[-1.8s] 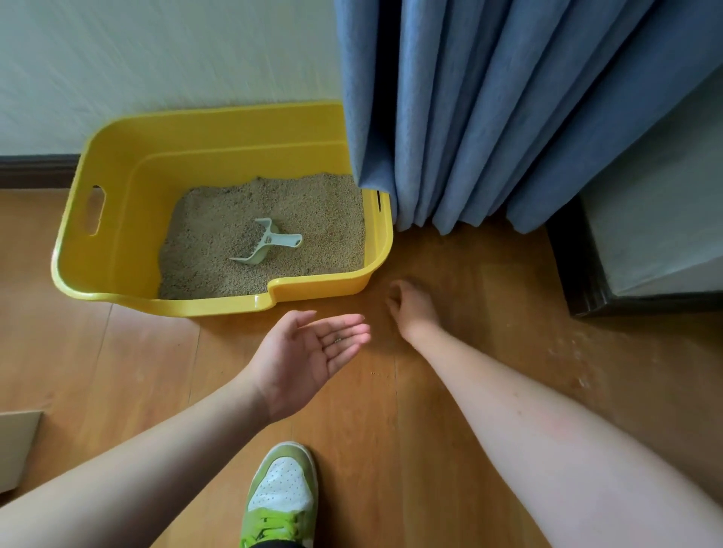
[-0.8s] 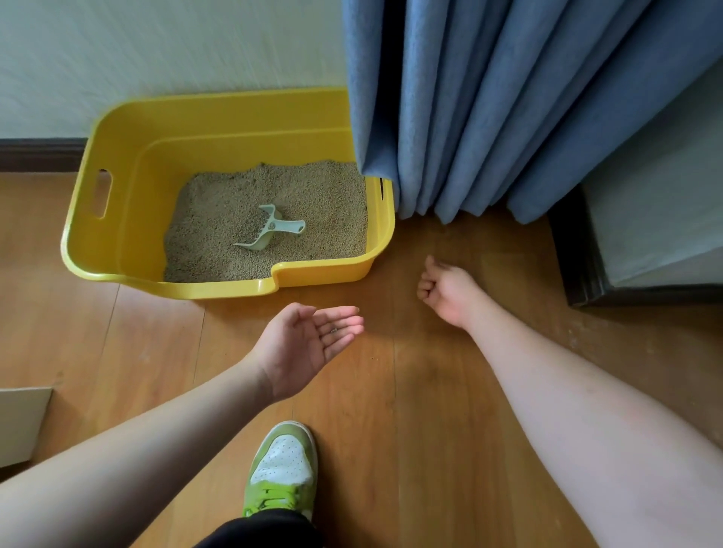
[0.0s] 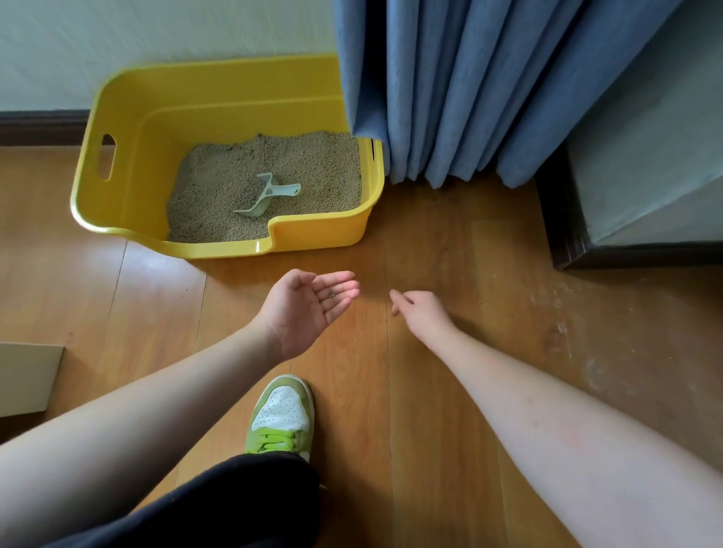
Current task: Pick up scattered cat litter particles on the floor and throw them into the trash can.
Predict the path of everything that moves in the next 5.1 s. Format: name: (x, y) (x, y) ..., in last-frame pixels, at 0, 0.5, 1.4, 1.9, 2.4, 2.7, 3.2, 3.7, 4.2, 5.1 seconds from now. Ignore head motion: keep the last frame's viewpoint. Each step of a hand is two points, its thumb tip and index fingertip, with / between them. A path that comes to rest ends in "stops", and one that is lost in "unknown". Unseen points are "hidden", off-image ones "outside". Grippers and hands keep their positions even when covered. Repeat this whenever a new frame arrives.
small bunch of grey cat litter granules: (331, 296) (321, 304) (330, 308) (328, 306) (318, 308) (315, 311) (339, 305) (349, 295) (330, 299) (355, 298)
left hand: (317, 281)/(353, 278) (308, 291)/(342, 288) (322, 296)/(353, 298) (318, 294)/(348, 295) (306, 296)/(337, 296) (304, 300)/(334, 300) (330, 294)/(356, 296) (337, 280)/(370, 282) (319, 287)/(351, 286) (344, 284)/(375, 289)
right hand: (393, 292)/(394, 315) (362, 320)/(361, 309) (357, 283)/(358, 285) (382, 295)/(385, 297) (371, 311)/(373, 308) (375, 305)/(374, 309) (352, 288)/(351, 290) (437, 270)/(443, 257) (434, 264)/(434, 262) (410, 260)/(405, 262)

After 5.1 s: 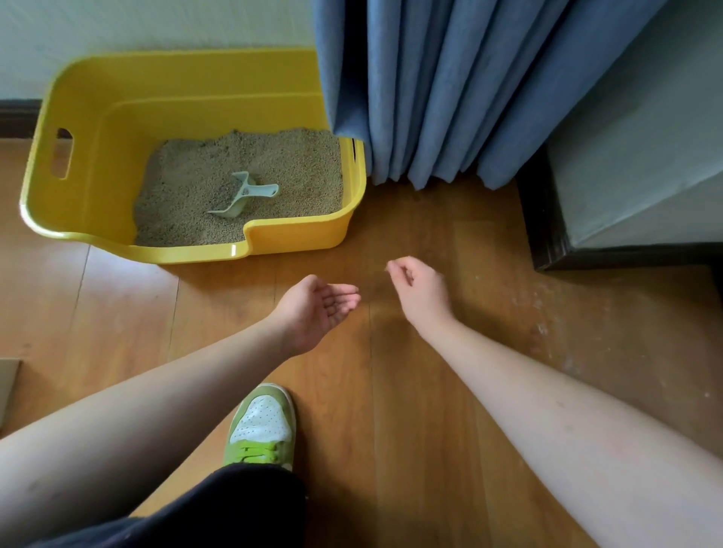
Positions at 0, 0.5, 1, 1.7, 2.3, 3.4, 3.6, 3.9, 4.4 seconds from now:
small bunch of grey cat litter granules: (337, 304) (329, 300) (319, 298) (334, 307) (329, 311) (328, 300) (333, 300) (338, 306) (343, 308)
left hand: (325, 289)/(357, 294) (316, 286)/(350, 288) (309, 286)/(341, 286) (323, 294)/(356, 297) (319, 296)/(352, 301) (318, 290)/(350, 293) (322, 290)/(354, 293) (327, 294)/(360, 298) (331, 294)/(365, 299)
right hand: (392, 264)/(388, 265) (391, 291)/(396, 280) (399, 285)/(400, 284) (433, 300)/(436, 303) (426, 278)/(411, 297) (402, 285)/(402, 288) (403, 280)/(404, 279) (421, 267)/(414, 274) (436, 288)/(447, 291)

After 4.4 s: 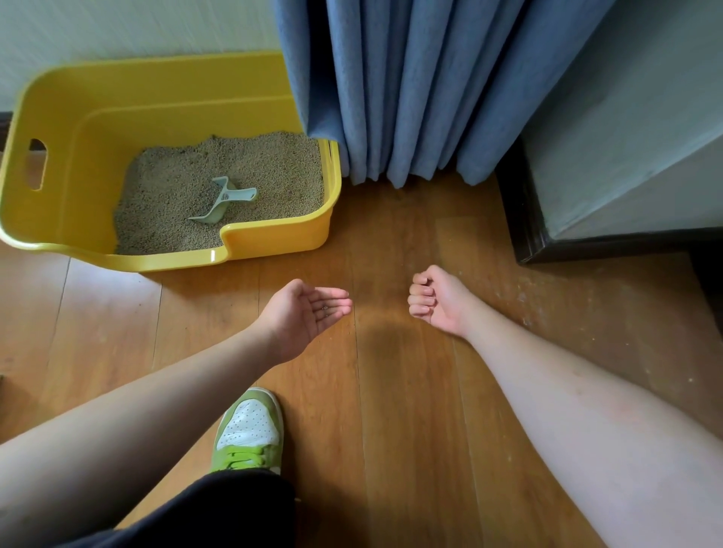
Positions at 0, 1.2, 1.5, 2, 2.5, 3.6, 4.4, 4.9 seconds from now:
small bunch of grey cat litter granules: (325, 308) (318, 308) (313, 306) (295, 309) (317, 306) (346, 308) (367, 300) (357, 298)
left hand: (313, 295)/(347, 299) (306, 294)/(340, 295) (300, 292)/(335, 293) (283, 296)/(316, 296) (304, 294)/(339, 294) (333, 294)/(367, 296) (353, 287)/(388, 286) (344, 284)/(381, 284)
right hand: (418, 285)/(429, 287) (397, 288)/(403, 282) (401, 282)/(403, 282) (401, 280)/(402, 279) (412, 259)/(413, 260) (464, 269)/(462, 288) (445, 300)/(453, 293) (454, 284)/(454, 285)

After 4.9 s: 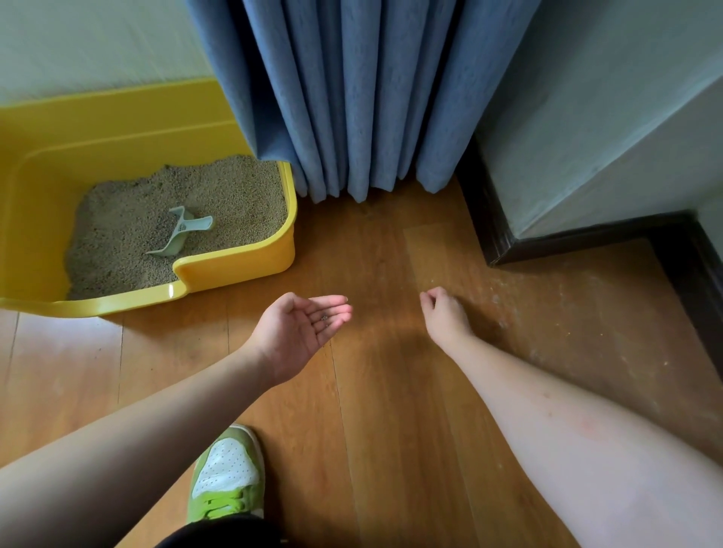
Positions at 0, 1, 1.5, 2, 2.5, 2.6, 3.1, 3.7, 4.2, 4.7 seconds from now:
small bunch of grey cat litter granules: (325, 320) (313, 308) (303, 307) (313, 308) (301, 308) (298, 307) (312, 288) (303, 297) (318, 305) (307, 304)
left hand: (311, 306)/(349, 303) (297, 295)/(336, 291) (285, 294)/(324, 288) (296, 297)/(336, 290) (285, 298)/(324, 292) (281, 296)/(320, 290) (294, 274)/(339, 270) (285, 285)/(329, 279) (302, 291)/(347, 288) (291, 292)/(335, 288)
right hand: (426, 292)/(427, 293) (410, 270)/(404, 284) (400, 284)/(405, 282) (419, 254)/(409, 260) (446, 244)/(434, 251) (444, 236)/(431, 254) (417, 247)/(424, 243) (457, 235)/(444, 240) (448, 252)/(455, 266) (421, 269)/(429, 262)

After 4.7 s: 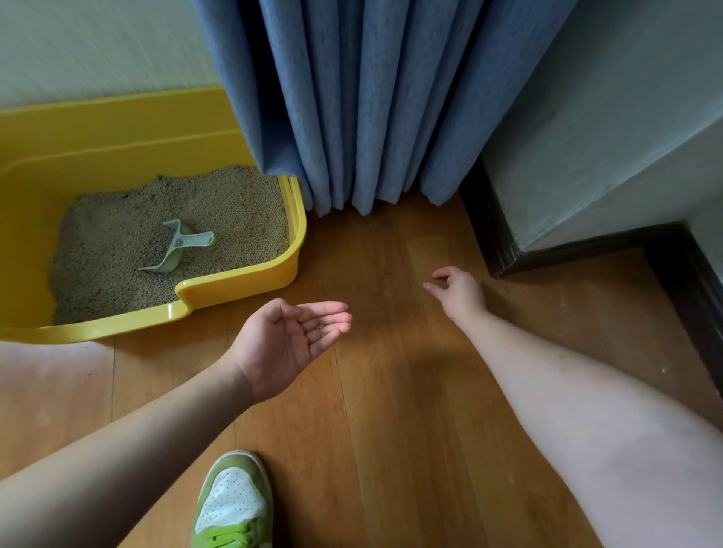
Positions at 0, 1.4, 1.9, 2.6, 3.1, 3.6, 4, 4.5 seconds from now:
small bunch of grey cat litter granules: (320, 327) (322, 333) (341, 310) (339, 225) hidden hidden hidden hidden
left hand: (303, 314)/(349, 309) (308, 320)/(350, 312) (326, 300)/(366, 288) (315, 219)/(372, 172) unknown
right hand: (427, 282)/(433, 274) (455, 255)/(455, 271) (427, 241)/(415, 257) (471, 211)/(436, 171) unknown

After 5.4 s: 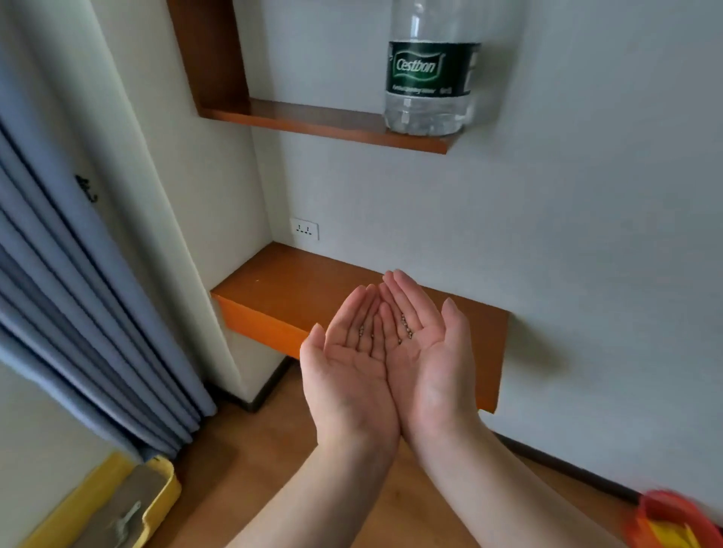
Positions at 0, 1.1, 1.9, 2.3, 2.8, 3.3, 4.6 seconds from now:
small bunch of grey cat litter granules: (363, 331) outside outside outside outside outside (692, 521)
small bunch of grey cat litter granules: (407, 329) outside outside outside outside outside (708, 533)
left hand: (325, 325)/(373, 295) outside outside outside outside outside (685, 512)/(697, 509)
right hand: (441, 303)/(389, 278) outside outside outside outside outside outside/(701, 509)

